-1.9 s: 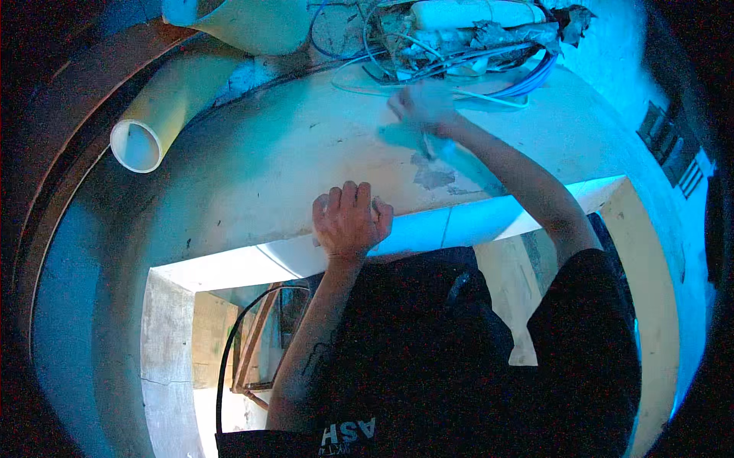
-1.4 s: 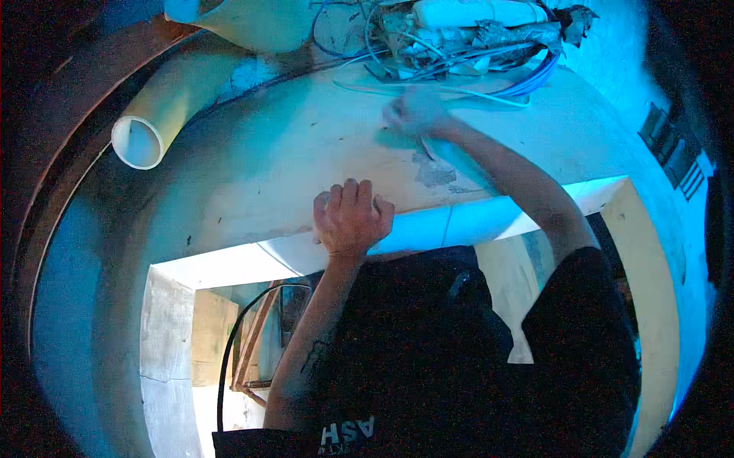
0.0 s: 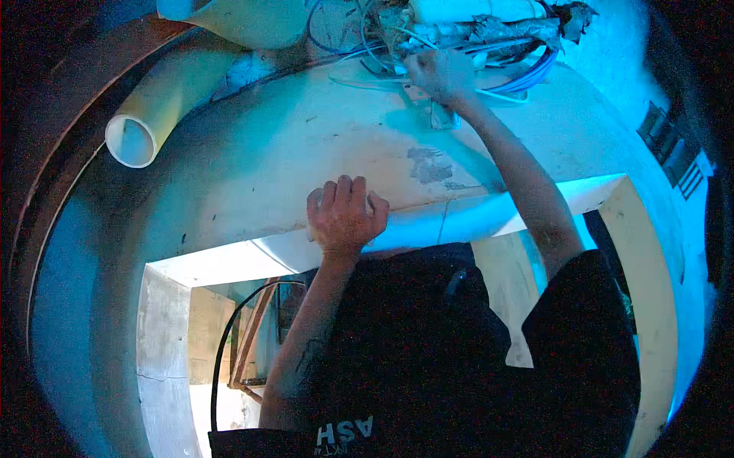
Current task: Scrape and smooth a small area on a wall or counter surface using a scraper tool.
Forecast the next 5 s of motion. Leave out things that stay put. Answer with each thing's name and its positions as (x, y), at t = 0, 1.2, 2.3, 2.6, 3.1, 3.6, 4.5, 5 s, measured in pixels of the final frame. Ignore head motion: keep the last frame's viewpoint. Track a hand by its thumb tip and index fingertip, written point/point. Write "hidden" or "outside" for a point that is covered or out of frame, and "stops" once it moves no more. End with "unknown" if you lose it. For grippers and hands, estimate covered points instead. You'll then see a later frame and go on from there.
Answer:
metal scraper: (443, 116) (436, 129) (428, 121) (427, 123) (427, 110) (427, 128) (426, 133) (442, 102)
right hand: (410, 61)/(422, 72) (396, 82)/(414, 89) (402, 74)/(418, 80) (399, 79)/(414, 81) (400, 59)/(416, 66) (399, 78)/(414, 79) (390, 92)/(408, 86) (417, 55)/(431, 66)

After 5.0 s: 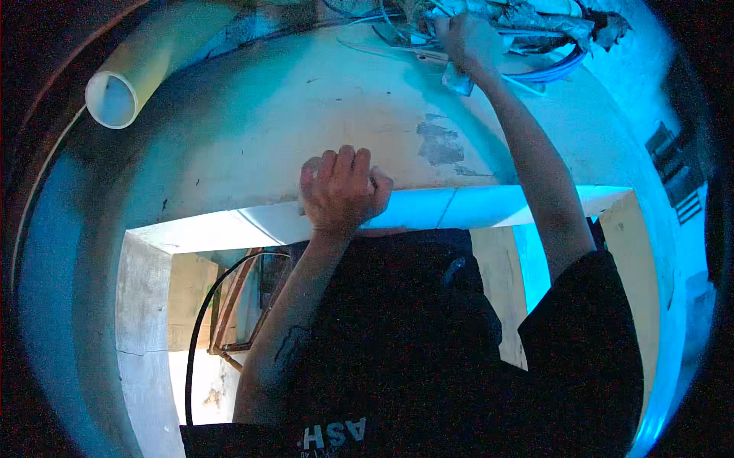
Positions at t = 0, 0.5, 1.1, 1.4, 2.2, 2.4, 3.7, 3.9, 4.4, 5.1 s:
metal scraper: (456, 80) (454, 98) (451, 106) (440, 118) (442, 83) (437, 94) (440, 83) (431, 96) (419, 113) (418, 113)
right hand: (437, 28)/(450, 42) (430, 47)/(445, 52) (415, 53)/(434, 58) (407, 61)/(426, 63) (419, 34)/(434, 43) (409, 38)/(425, 45) (415, 37)/(428, 42) (404, 35)/(421, 44) (392, 56)/(408, 62) (388, 60)/(406, 66)

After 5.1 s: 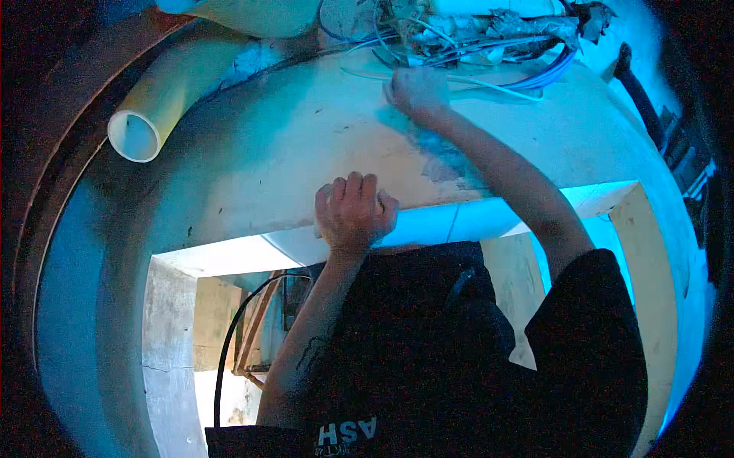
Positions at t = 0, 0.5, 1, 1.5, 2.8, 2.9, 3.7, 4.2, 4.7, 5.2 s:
metal scraper: (422, 132) (440, 91) (428, 127) (431, 131) (430, 147) (430, 142) (427, 146) (434, 109) (434, 136) (429, 152)
right hand: (388, 83)/(406, 87) (416, 34)/(436, 44) (395, 72)/(414, 78) (415, 78)/(424, 82) (407, 63)/(423, 70) (406, 65)/(422, 72) (401, 75)/(420, 79) (407, 68)/(424, 77) (404, 74)/(421, 77) (401, 79)/(419, 87)

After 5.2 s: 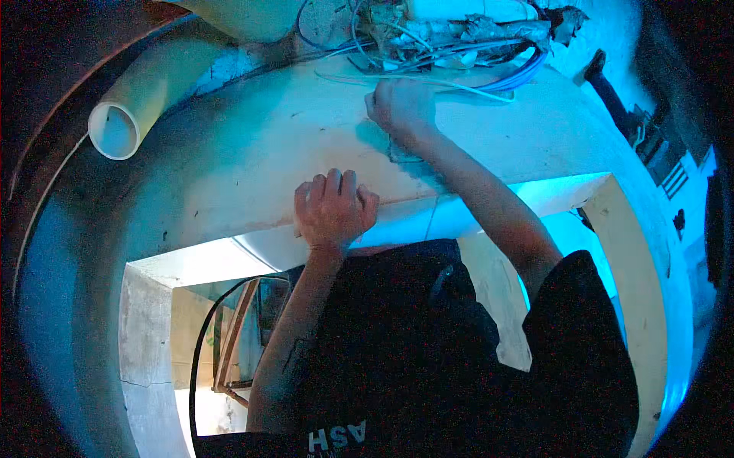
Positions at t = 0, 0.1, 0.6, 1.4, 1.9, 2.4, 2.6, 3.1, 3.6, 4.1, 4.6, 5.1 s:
metal scraper: (404, 152) (406, 138) (399, 160) (408, 127) (402, 145) (411, 129) (432, 126) (501, 171) (472, 185) (427, 130) (411, 101) (409, 124)
small pale sanding pad: (359, 197) (358, 197) (357, 198) (363, 198) (360, 198) (359, 193) (348, 188) (343, 174) (340, 165) (334, 181) (342, 197) (345, 199)
left hand: (357, 187)/(349, 185) (357, 187)/(349, 184) (359, 188)/(349, 186) (359, 189)/(352, 186) (360, 187)/(350, 186) (356, 186)/(345, 181) (353, 178)/(341, 174) (332, 150)/(321, 151) (348, 163)/(325, 156) (342, 172)/(328, 168) (342, 185)/(334, 187) (346, 186)/(337, 184)
right hand: (376, 82)/(394, 89) (377, 75)/(394, 83) (376, 88)/(395, 90) (373, 87)/(391, 91) (368, 86)/(386, 89) (396, 73)/(409, 78) (439, 68)/(450, 76) (517, 120)/(515, 131) (478, 129)/(486, 138) (421, 71)/(436, 84) (391, 50)/(406, 53) (389, 71)/(403, 72)

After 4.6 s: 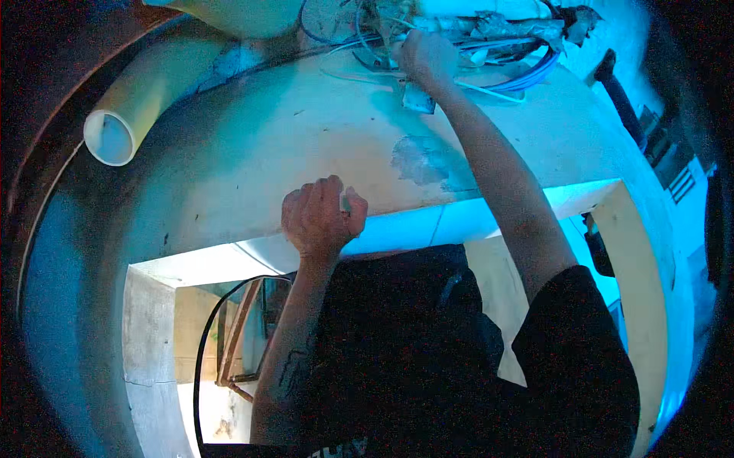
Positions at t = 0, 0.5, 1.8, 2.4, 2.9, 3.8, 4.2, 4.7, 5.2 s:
metal scraper: (419, 100) (416, 124) (413, 112) (409, 132) (419, 112) (355, 118) (456, 160) (503, 199) (495, 237)
small pale sanding pad: (345, 202) (348, 205) (348, 206) (351, 203) (351, 207) (343, 200) (347, 171) hidden hidden
left hand: (346, 189)/(337, 191) (349, 191)/(340, 189) (348, 193)/(339, 193) (349, 189)/(340, 189) (350, 193)/(342, 192) (348, 184)/(338, 190) (353, 165)/(339, 170) (292, 145)/(306, 157) (230, 403)/(235, 378)
right hand: (398, 46)/(414, 49) (396, 68)/(410, 68) (390, 71)/(403, 74) (390, 73)/(401, 73) (393, 65)/(407, 70) (357, 32)/(375, 46) (479, 95)/(471, 107) (530, 180)/(518, 193) (517, 224)/(506, 235)

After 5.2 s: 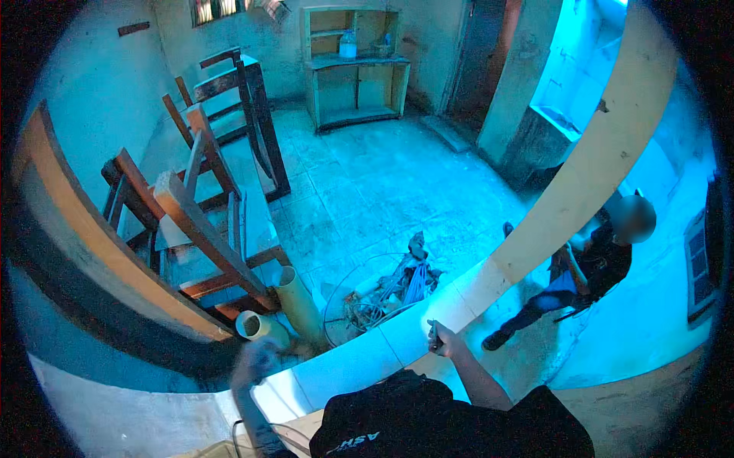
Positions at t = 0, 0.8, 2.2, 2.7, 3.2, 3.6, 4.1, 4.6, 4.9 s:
metal scraper: (434, 338) (394, 351) (365, 247) (355, 294) (382, 323) (381, 336) (381, 338) (374, 341) (373, 343)
small pale sanding pad: hidden hidden hidden hidden (346, 338) (351, 349) stops
left hand: (270, 344)/(277, 350) (388, 380)/(379, 379) (373, 347)/(385, 355) (355, 319)/(359, 326) (349, 331)/(345, 343) (355, 346)/(346, 351) stops
right hand: (430, 320)/(435, 331) (389, 328)/(391, 339) (352, 238)/(360, 246) (343, 278)/(347, 285) (371, 305)/(380, 305) (366, 317)/(371, 315) (363, 322)/(373, 323) (356, 327)/(363, 328) (355, 328)/(359, 330)

